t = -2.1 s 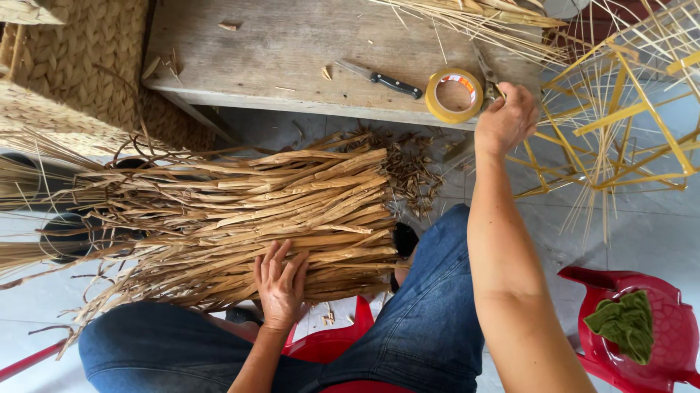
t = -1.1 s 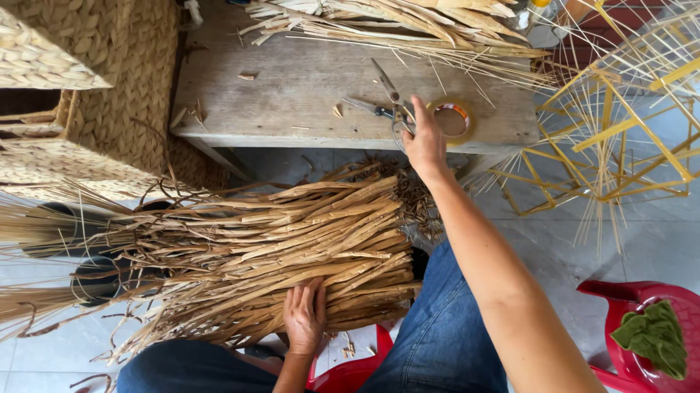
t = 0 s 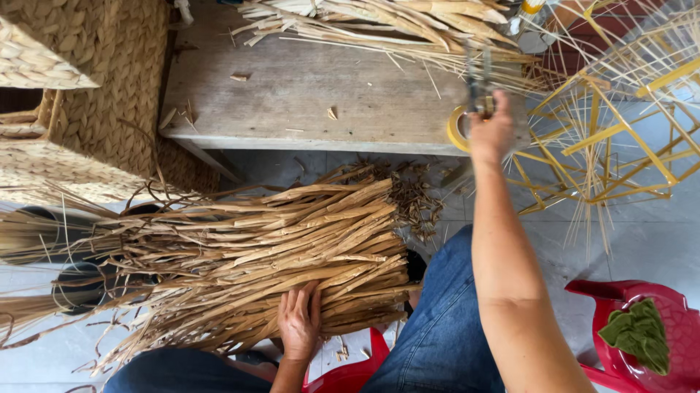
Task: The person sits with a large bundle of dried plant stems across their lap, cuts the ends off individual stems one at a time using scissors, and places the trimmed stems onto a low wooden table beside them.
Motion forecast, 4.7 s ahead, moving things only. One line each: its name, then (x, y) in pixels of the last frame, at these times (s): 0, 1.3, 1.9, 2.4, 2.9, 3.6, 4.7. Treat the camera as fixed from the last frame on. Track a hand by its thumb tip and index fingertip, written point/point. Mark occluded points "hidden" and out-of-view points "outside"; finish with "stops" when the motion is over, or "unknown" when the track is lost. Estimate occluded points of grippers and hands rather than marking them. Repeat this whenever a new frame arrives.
large metal scissors: (475, 87) (408, 331) outside outside outside outside outside
roll of yellowish tape: (465, 129) (480, 156) stops
small black-handled knife: (487, 90) (511, 147) stops
dried plant stem: hidden (337, 368) outside outside outside outside outside
left hand: (316, 291)/(315, 282) (327, 388)/(323, 373) outside outside outside outside outside
right hand: (468, 107)/(492, 81) (401, 377)/(402, 312) outside outside outside outside outside

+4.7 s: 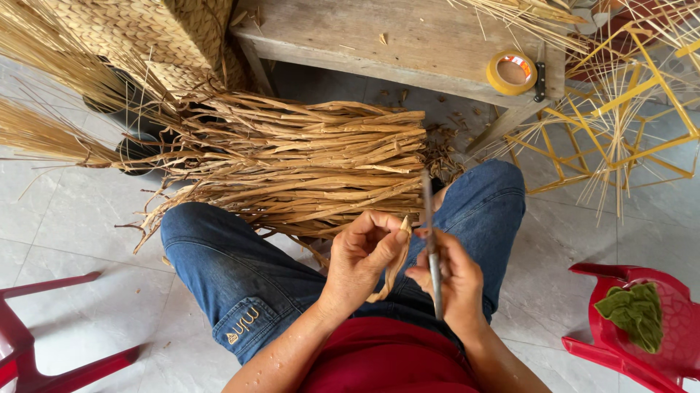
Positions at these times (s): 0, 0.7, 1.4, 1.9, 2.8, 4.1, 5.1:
large metal scissors: (431, 242) (626, 278) (444, 218) (437, 222) (434, 226) outside (450, 146)
dried plant stem: (392, 271) (456, 257) (351, 338) (362, 332) (382, 326) outside outside
left hand: (402, 235)/(402, 233) (342, 227)/(367, 214) (325, 223)/(343, 222) (365, 231)/(372, 228) (371, 223)/(383, 224) (299, 211)/(295, 205) (341, 188)/(337, 185)
right hand: (402, 271)/(421, 230) (638, 245)/(655, 222) (438, 263)/(449, 211) (428, 263)/(435, 216) (422, 259)/(423, 221) outside (432, 155)/(443, 143)

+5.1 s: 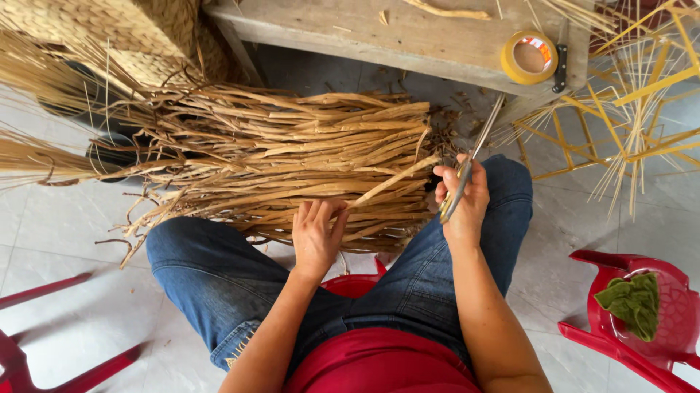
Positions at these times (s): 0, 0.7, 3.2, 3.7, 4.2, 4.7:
large metal scissors: (468, 162) (456, 206) hidden (458, 247) (422, 231) (437, 215)
dried plant stem: (377, 189) (412, 331) (409, 373) outside outside (334, 361)
left hand: (346, 212)/(342, 209) (384, 258)/(376, 240) (246, 264)/(273, 228) (313, 293)/(327, 272) (336, 297)/(343, 283) (293, 243)/(314, 235)
right hand: (448, 172)/(459, 157) (409, 233)/(427, 197) (529, 197)/(549, 172) (441, 275)/(448, 219) (415, 272)/(417, 226) (418, 247)/(419, 218)

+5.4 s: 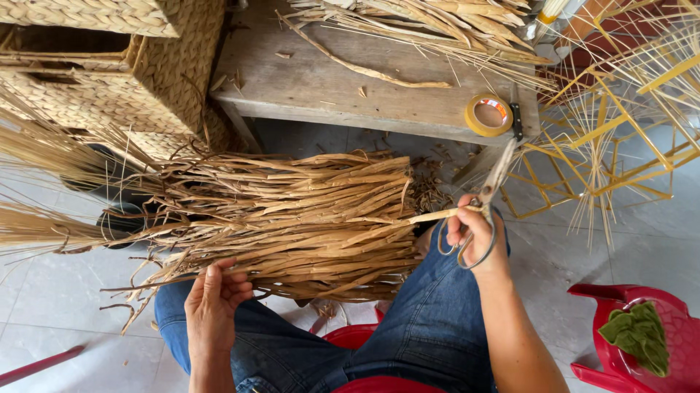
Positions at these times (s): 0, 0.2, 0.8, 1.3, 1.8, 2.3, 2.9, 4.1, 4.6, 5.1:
large metal scissors: (485, 199) (500, 170) (494, 61) (488, 153) (477, 179) (475, 191) (457, 240) (367, 278) (371, 277) (392, 285)
dried plant stem: (366, 235) (385, 191) (381, 36) (375, 43) (368, 51) (357, 64) stops
dried plant stem: hidden hidden hidden hidden hidden (405, 235) (387, 281) (345, 283) (336, 295) (345, 290)
left hand: (210, 267)/(231, 259) (222, 236)/(234, 221) (275, 247)/(274, 233) (337, 267)/(337, 261) (373, 252)/(369, 242) (393, 245)/(396, 233) (392, 294)/(377, 264) (347, 276)/(345, 271) (352, 277)/(353, 273) (371, 291)/(365, 281)
right hand: (462, 212)/(460, 204) (476, 178)/(475, 171) (469, 43)/(484, 38) (482, 146)/(480, 138) (464, 182)/(466, 169) (458, 207)/(460, 182) (406, 275)/(420, 226) (352, 330)/(362, 258) (359, 321)/(367, 268) (372, 305)/(377, 270)

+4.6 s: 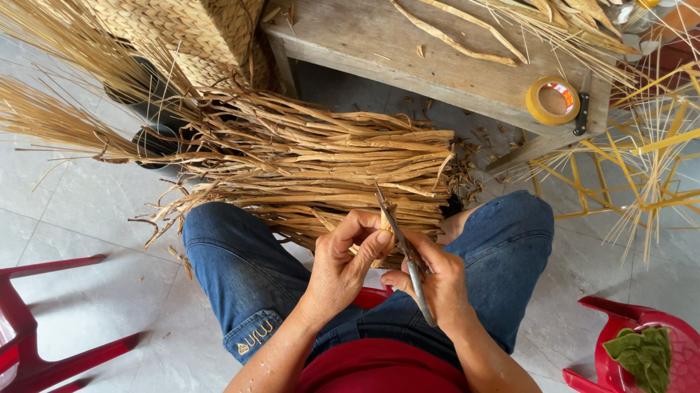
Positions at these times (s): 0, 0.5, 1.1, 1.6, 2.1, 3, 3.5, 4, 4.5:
large metal scissors: (400, 240) (422, 252) (605, 309) (542, 232) (440, 221) (404, 247) (407, 206) (446, 191) (476, 180)
dried plant stem: (366, 249) (374, 246) (465, 272) (361, 276) (359, 258) (359, 272) (327, 149) hidden hidden
left hand: (386, 234)/(388, 231) (404, 251)/(400, 240) (330, 204)/(351, 199) (325, 200)/(345, 190) (372, 242)/(380, 241) (350, 218)/(371, 213) (233, 198)/(212, 165) (311, 229)/(308, 215) (359, 214)/(359, 205)
right hand: (381, 280)/(398, 230) (397, 267)/(408, 234) (588, 307)/(595, 283) (519, 252)/(544, 219) (427, 265)/(439, 210) (385, 280)/(390, 247) (409, 232)/(411, 205) unknown

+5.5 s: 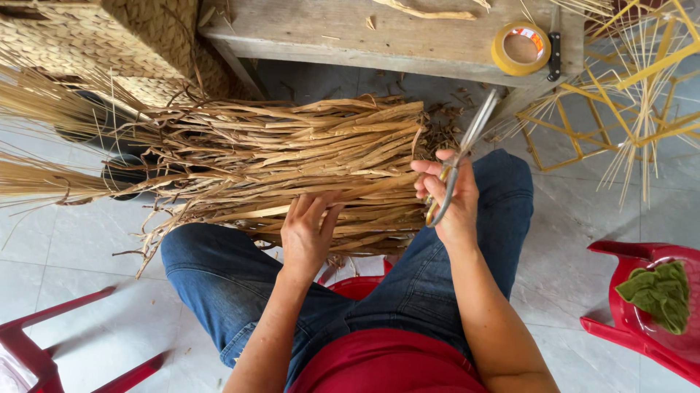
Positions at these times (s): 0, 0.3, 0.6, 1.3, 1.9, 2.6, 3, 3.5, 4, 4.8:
large metal scissors: (459, 158) (461, 167) (465, 171) (462, 197) (391, 233) (384, 239) (429, 234) (557, 208) (598, 202) (425, 198)
dried plant stem: hidden hidden (359, 175) (366, 227) (305, 262) (308, 258) (315, 254) (395, 234) (416, 235) (383, 299)
left hand: (340, 205)/(336, 190) (366, 204)/(366, 187) (364, 192)/(362, 183) (371, 237)/(365, 213) (354, 226)/(356, 216) (361, 223)/(361, 232) (377, 233)/(375, 233) (341, 231)/(374, 223) (249, 212)/(266, 192) (346, 246)/(341, 245)
right hand: (430, 177)/(440, 155) (436, 172)/(445, 158) (445, 169)/(454, 158) (415, 218)/(437, 181) (365, 277)/(383, 208) (366, 276)/(378, 225) (387, 259)/(400, 224) (496, 230)/(512, 200) (556, 206)/(575, 194) (412, 241)/(429, 188)

